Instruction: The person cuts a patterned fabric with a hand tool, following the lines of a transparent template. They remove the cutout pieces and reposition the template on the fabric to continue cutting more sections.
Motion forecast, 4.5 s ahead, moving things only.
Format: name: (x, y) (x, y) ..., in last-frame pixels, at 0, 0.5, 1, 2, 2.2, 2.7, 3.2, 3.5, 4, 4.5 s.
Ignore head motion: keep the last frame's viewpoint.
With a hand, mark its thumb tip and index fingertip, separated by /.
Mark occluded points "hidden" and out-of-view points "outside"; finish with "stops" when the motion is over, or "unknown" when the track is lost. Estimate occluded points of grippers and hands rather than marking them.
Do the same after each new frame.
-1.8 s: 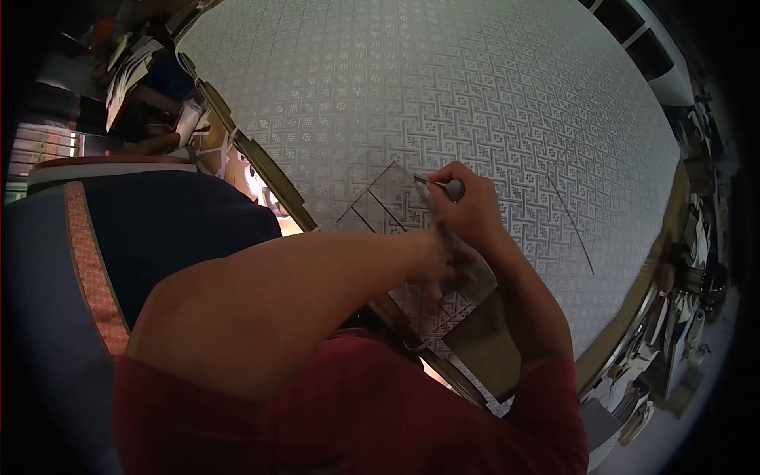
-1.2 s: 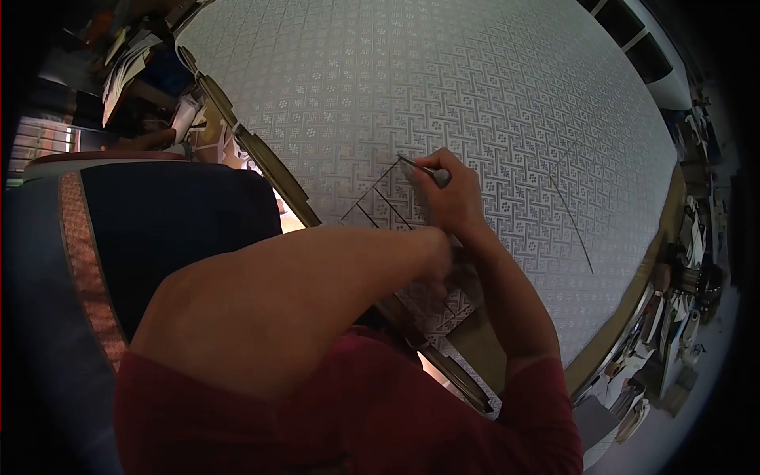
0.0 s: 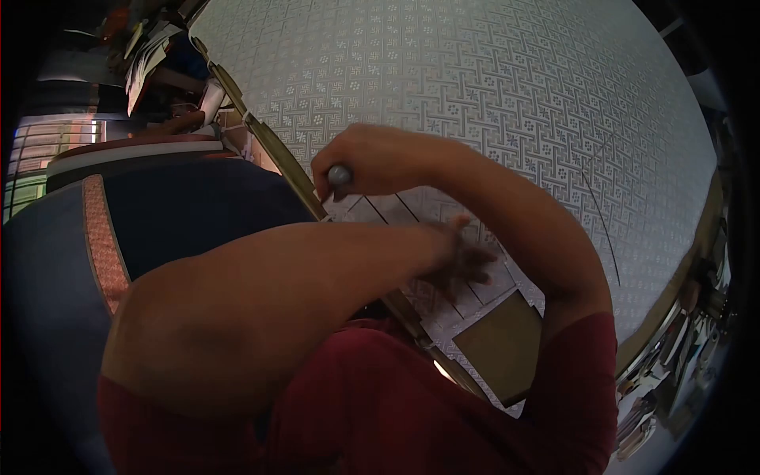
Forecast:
metal cutting knife with gray handle: (335, 182) (554, 226) (484, 339) (464, 324) (454, 320) (440, 259) (469, 285) (654, 285) (572, 235) (429, 211)
transparent template with black lines: (425, 240) (425, 240) (439, 239) (428, 208) (380, 141) (361, 111) (344, 91) (344, 93) (345, 95) (351, 105)
patterned fabric cutout: (425, 240) (425, 240) (425, 240) (425, 240) (425, 240) (425, 240) (442, 259) (642, 213) (615, 195) (615, 195)
left hand: (448, 298)/(478, 283) (437, 281)/(451, 305) (387, 233)/(454, 213) (375, 191)/(396, 178) (337, 122)/(344, 112) (350, 131)/(360, 107) (336, 107)/(340, 86) unknown
right hand: (340, 196)/(323, 195) (541, 227)/(541, 214) (473, 329)/(482, 323) (448, 308)/(463, 310) (431, 301)/(446, 303) (397, 277)/(414, 261) (435, 310)/(444, 287) (625, 278)/(647, 265) (549, 221)/(569, 218) (405, 196)/(420, 197)

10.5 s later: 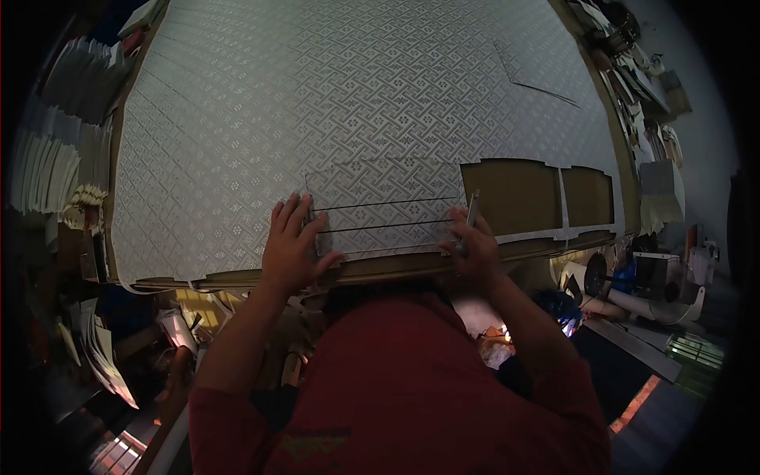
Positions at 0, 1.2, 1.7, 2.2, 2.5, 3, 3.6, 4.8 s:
metal cutting knife with gray handle: (470, 217) (471, 217) (495, 241) (494, 242) (487, 240) (477, 243) (382, 258) (486, 256)
left hand: (336, 254)/(323, 217) (409, 223)/(438, 226) (385, 224)/(439, 229) (373, 233)/(439, 228) (407, 227)/(438, 232) (400, 220)/(434, 229) (400, 228)/(436, 229) (390, 225)/(439, 230)
right hand: (444, 244)/(454, 229) (447, 246)/(458, 228) (483, 268)/(488, 253) (488, 249)/(489, 239) (481, 249)/(480, 240) (468, 252)/(467, 246) (378, 263)/(370, 254) (479, 255)/(484, 248)

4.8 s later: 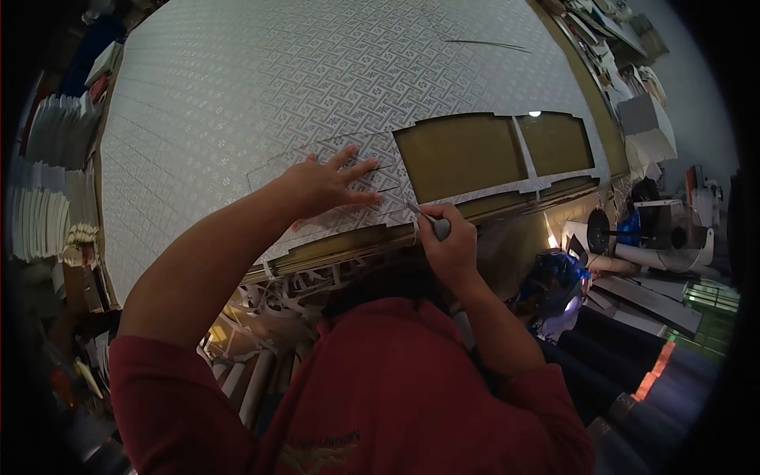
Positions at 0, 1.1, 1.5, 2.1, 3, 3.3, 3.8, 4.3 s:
metal cutting knife with gray handle: (429, 218) (420, 215) (403, 151) (416, 122) (393, 137) (381, 139) (374, 148) (379, 118)
left hand: (327, 205)/(378, 202) (315, 210)/(381, 192) (317, 208)/(379, 197) (331, 197)/(377, 196) (338, 198)/(385, 195) (350, 207)/(380, 198) (340, 206)/(374, 198) (346, 202)/(375, 198)
right hand: (420, 218)/(425, 211) (408, 207)/(416, 203) (394, 147)/(402, 143) (410, 132)/(408, 124) (384, 139)/(387, 132) (373, 138)/(378, 133) (366, 145)/(373, 140) (377, 127)/(370, 117)

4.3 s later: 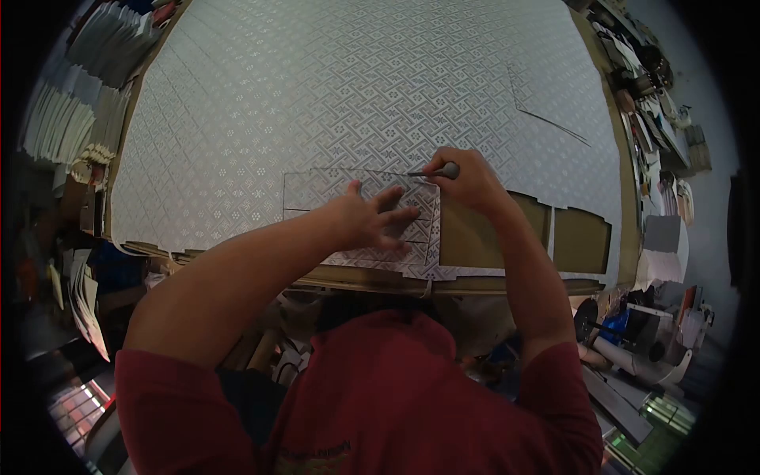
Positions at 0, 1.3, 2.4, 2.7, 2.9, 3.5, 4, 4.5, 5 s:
metal cutting knife with gray handle: (436, 173) (330, 151) (320, 150) (322, 159) (304, 159) (295, 152) (267, 170) (249, 182) (412, 141)
left hand: (374, 239)/(403, 245) (398, 258)/(415, 216) (383, 245)/(410, 246) (400, 247)/(417, 217) (403, 254)/(416, 215) (405, 251)/(419, 213) (319, 257)/(405, 251) (403, 255)/(420, 226) (373, 240)/(402, 243)
right hand: (430, 181)/(427, 169) (331, 162)/(324, 156) (319, 158)/(315, 152) (318, 167)/(318, 158) (296, 168)/(299, 159) (293, 163)/(290, 156) (282, 178)/(272, 175) (249, 200)/(237, 198) (406, 141)/(403, 131)

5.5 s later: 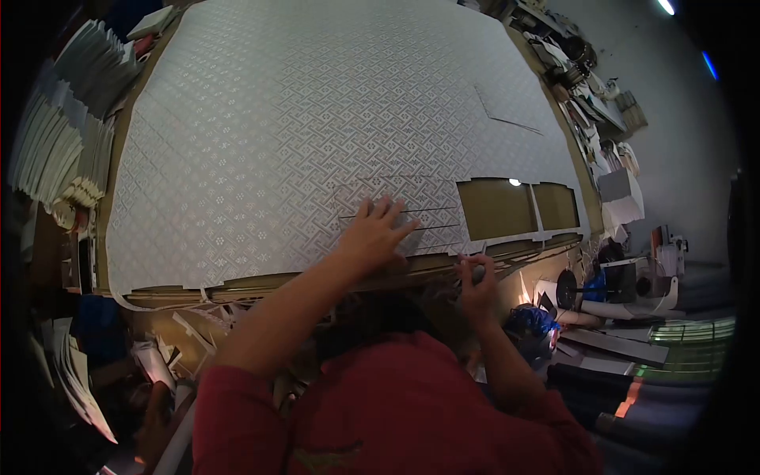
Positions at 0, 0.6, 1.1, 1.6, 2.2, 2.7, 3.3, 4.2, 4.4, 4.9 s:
metal cutting knife with gray handle: (477, 271) (461, 256) (412, 213) (431, 194) (510, 128) (485, 147) (371, 234) (347, 230) (347, 232) (344, 238)
transparent template with black lines: (398, 218) (267, 224) (267, 223) (263, 222) (263, 222) (261, 221) (238, 223) (265, 228) (262, 231) (258, 234)
patterned fabric cutout: (398, 218) (398, 218) (398, 218) (413, 197) (510, 105) (499, 103) stops
left hand: (396, 259)/(415, 221) (274, 234)/(272, 226) (273, 229)/(266, 216) (270, 231)/(259, 209) (267, 230)/(255, 209) (277, 230)/(259, 208) (252, 241)/(234, 211) (228, 266)/(212, 229) (226, 274)/(212, 239) (225, 273)/(210, 238)
right hand: (462, 264)/(467, 259) (440, 264)/(449, 255) (411, 251)/(406, 229) (428, 228)/(423, 216) (499, 136)/(500, 128) (473, 152)/(473, 146) (349, 244)/(355, 237) (321, 257)/(331, 237) (320, 260)/(329, 239) (317, 264)/(325, 241)

